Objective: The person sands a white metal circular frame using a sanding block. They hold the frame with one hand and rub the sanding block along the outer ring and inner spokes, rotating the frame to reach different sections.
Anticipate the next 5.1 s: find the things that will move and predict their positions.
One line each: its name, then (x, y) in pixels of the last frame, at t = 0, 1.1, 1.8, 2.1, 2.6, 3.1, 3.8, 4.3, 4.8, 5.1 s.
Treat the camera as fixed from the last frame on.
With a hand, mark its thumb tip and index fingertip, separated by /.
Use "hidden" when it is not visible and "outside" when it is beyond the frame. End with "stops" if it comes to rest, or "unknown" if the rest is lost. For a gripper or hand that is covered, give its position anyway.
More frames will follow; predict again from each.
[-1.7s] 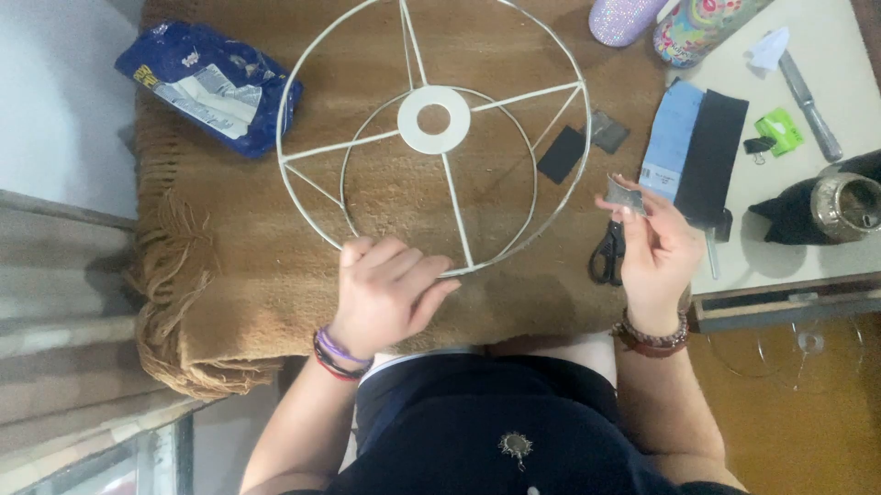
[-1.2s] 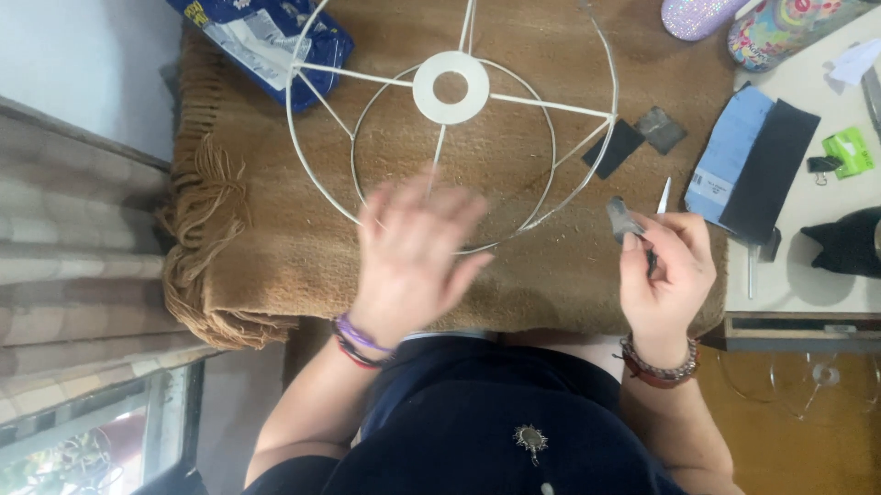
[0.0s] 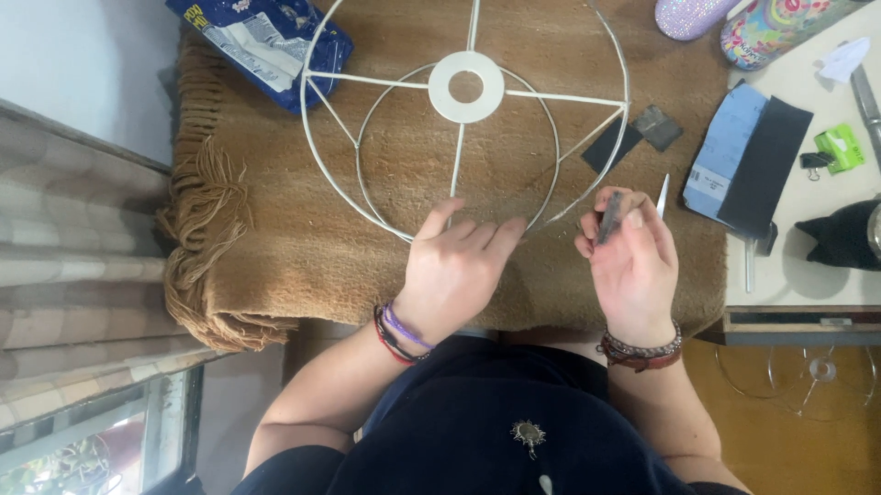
white wire lampshade frame: (465, 88) (463, 89) (465, 89) (463, 87) (465, 86) (465, 87) (506, 71) stops
small blue-backed gray sandpaper piece: (608, 217) (556, 223) (593, 197) (580, 202) (649, 187) (558, 219) (597, 221) (538, 214) (499, 221) (501, 221)
left hand: (512, 233)/(517, 226) (501, 233)/(497, 237) (506, 236)/(497, 238) (505, 233)/(498, 237) (519, 261)/(517, 213) (451, 249)/(429, 250) (492, 232)/(498, 201) (481, 230)/(466, 228) stops
right hand: (624, 218)/(616, 231) (562, 206)/(567, 211) (582, 190)/(584, 198) (575, 185)/(579, 193) (655, 179)/(653, 181) (577, 219)/(563, 210) (606, 232)/(601, 222) (549, 235)/(532, 227) (510, 237)/(490, 235) (512, 245)/(493, 237)

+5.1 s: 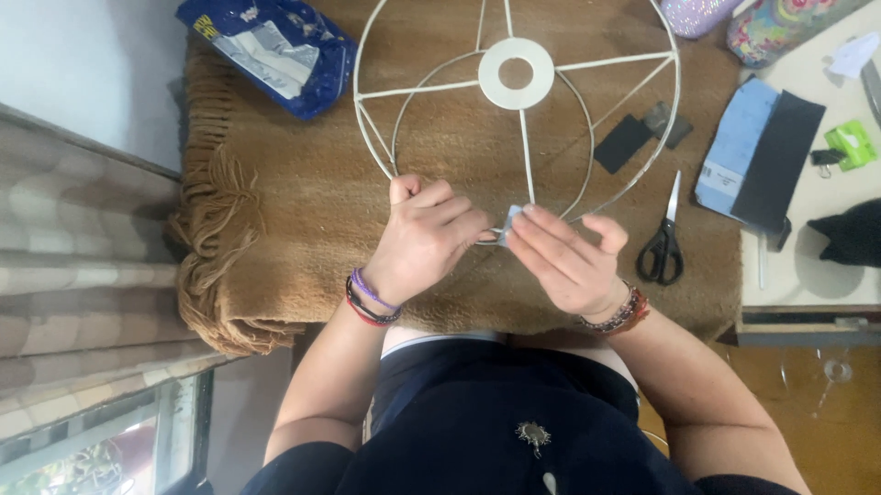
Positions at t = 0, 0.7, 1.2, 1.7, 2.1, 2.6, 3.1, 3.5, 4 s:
white wire lampshade frame: (516, 73) (514, 75) (512, 54) (485, 107) (506, 140) (484, 120) (477, 111) (480, 112) (511, 42)
small blue-backed gray sandpaper piece: (511, 224) (525, 225) (633, 193) (626, 230) (591, 242) (562, 234) (531, 242) (596, 177) (657, 155)
left hand: (496, 230)/(479, 231) (489, 233)/(473, 232) (490, 207)/(488, 208) (537, 279)/(547, 268) (547, 320)/(571, 310) (513, 284)/(534, 284) (503, 275)/(508, 280) (509, 277)/(544, 268) (537, 225)/(506, 208)
right hand: (523, 247)/(503, 239) (557, 258)/(523, 242) (658, 228)/(632, 210) (633, 247)/(637, 236) (612, 307)/(590, 271) (569, 267)/(561, 248) (550, 273)/(530, 253) (604, 222)/(593, 190) (661, 188)/(643, 164)

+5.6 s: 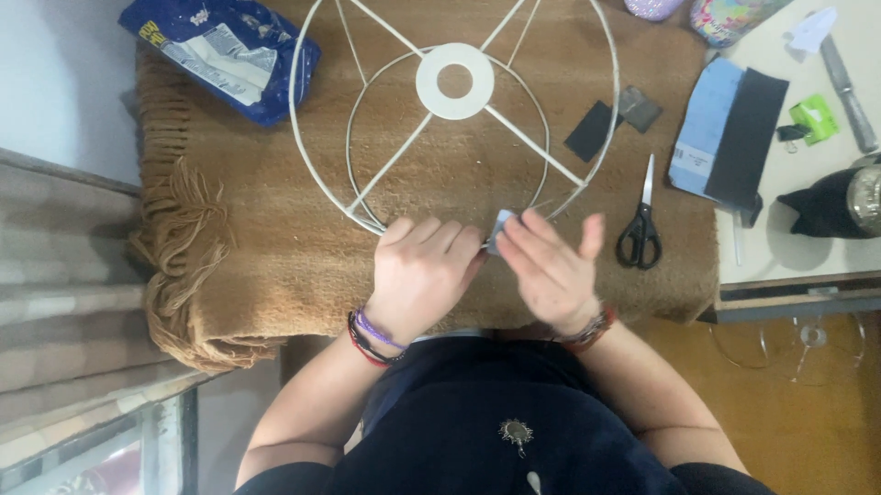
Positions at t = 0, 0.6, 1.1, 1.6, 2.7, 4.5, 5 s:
white wire lampshade frame: (454, 81) (449, 81) (453, 85) (454, 88) (449, 75) (441, 94) (445, 95)
small blue-backed gray sandpaper piece: (500, 230) (513, 221) (525, 228) (517, 233) (607, 181) (582, 121) (578, 145)
left hand: (482, 249)/(471, 244) (482, 255)/(461, 254) (470, 263)/(462, 253) (471, 246)/(459, 249) (524, 247)/(522, 232) (499, 268)/(512, 253) (505, 270)/(523, 254)
right hand: (551, 234)/(521, 223) (530, 249)/(511, 237) (540, 245)/(515, 238) (527, 245)/(510, 235) (610, 195)/(604, 171) (692, 120)/(593, 134) (619, 227)/(585, 177)

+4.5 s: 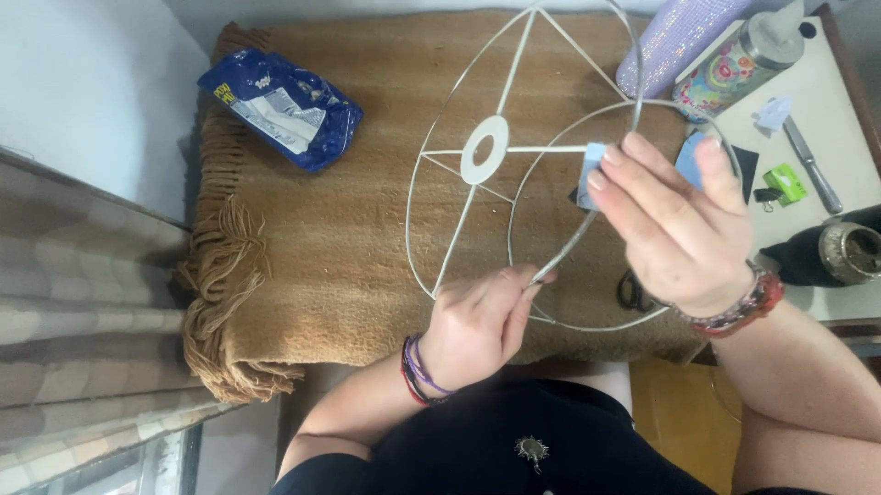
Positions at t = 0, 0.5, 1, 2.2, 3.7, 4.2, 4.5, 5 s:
white wire lampshade frame: (485, 150) (488, 151) (500, 152) (458, 132) (470, 128) (472, 131) stops
small blue-backed gray sandpaper piece: (592, 175) (590, 193) (570, 242) (617, 169) (554, 248) (546, 261) (529, 286) (537, 250)
left hand: (527, 288)/(538, 277) (532, 290)/(546, 278) (545, 308)/(541, 298) (483, 218)/(444, 168) (526, 258)/(496, 260) (524, 261)/(495, 265) (521, 261)/(494, 264) (516, 262)/(494, 266)
right hand: (679, 177)/(602, 185) (624, 260)/(596, 218) (577, 271)/(563, 266) (621, 177)/(626, 176) (592, 223)/(578, 213) (588, 257)/(579, 245) (583, 263)/(560, 257) (542, 283)/(527, 280)

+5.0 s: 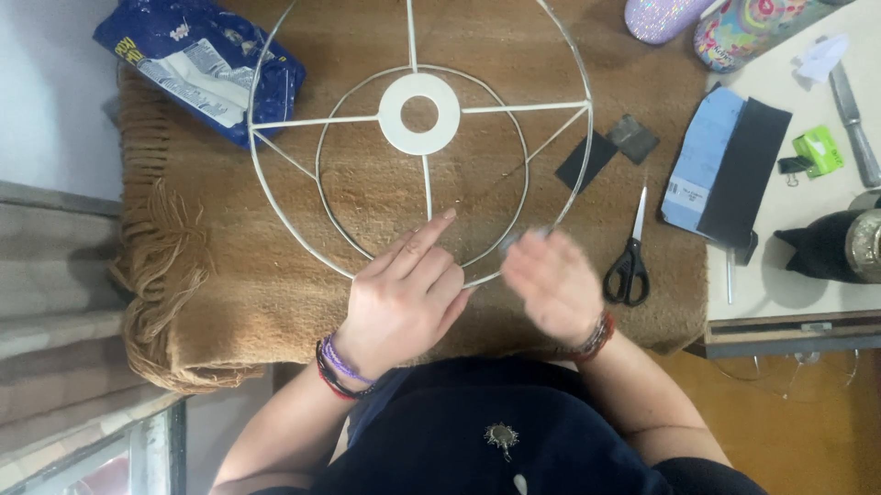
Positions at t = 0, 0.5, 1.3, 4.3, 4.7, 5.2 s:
white wire lampshade frame: (418, 114) (421, 106) (422, 107) (412, 73) (396, 55) (394, 65)
small blue-backed gray sandpaper piece: (515, 239) (556, 184) (576, 166) (544, 179) (523, 200) (555, 182)
left hand: (476, 277)/(451, 280) (480, 273)/(452, 275) (477, 272)/(455, 282) (469, 238)/(455, 268) (462, 231)/(445, 260) (463, 232)/(452, 264)
right hand: (518, 277)/(502, 274) (582, 202)/(563, 183) (602, 199)/(562, 205) (549, 204)/(528, 188) (539, 223)/(517, 207) (564, 189)/(557, 164)

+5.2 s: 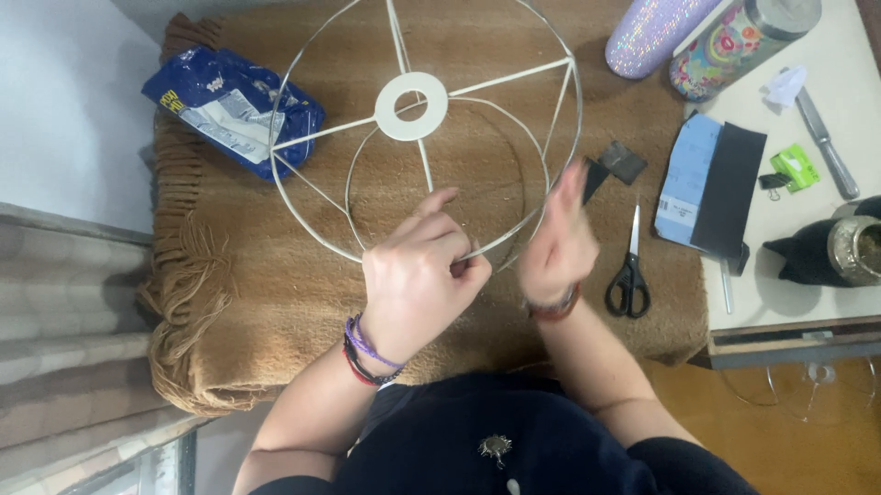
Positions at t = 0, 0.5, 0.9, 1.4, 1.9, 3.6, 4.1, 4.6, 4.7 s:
white wire lampshade frame: (410, 106) (451, 131) (451, 130) (452, 134) (454, 131) (461, 127) stops
small blue-backed gray sandpaper piece: (552, 203) (577, 189) (564, 235) (583, 211) (567, 235) (531, 245) (544, 237) (638, 183) (658, 204)
left hand: (472, 245)/(463, 274) (529, 271)/(499, 273) (531, 270)/(497, 272) (529, 274)/(496, 276) (529, 273)/(501, 273) (483, 287)/(462, 283) stops
right hand: (560, 209)/(552, 186) (598, 198)/(598, 188) (584, 225)/(563, 215) (601, 202)/(587, 190) (590, 234)/(578, 223) (611, 255)/(558, 238) (558, 271)/(541, 254) (634, 228)/(632, 200) (663, 219)/(661, 208)

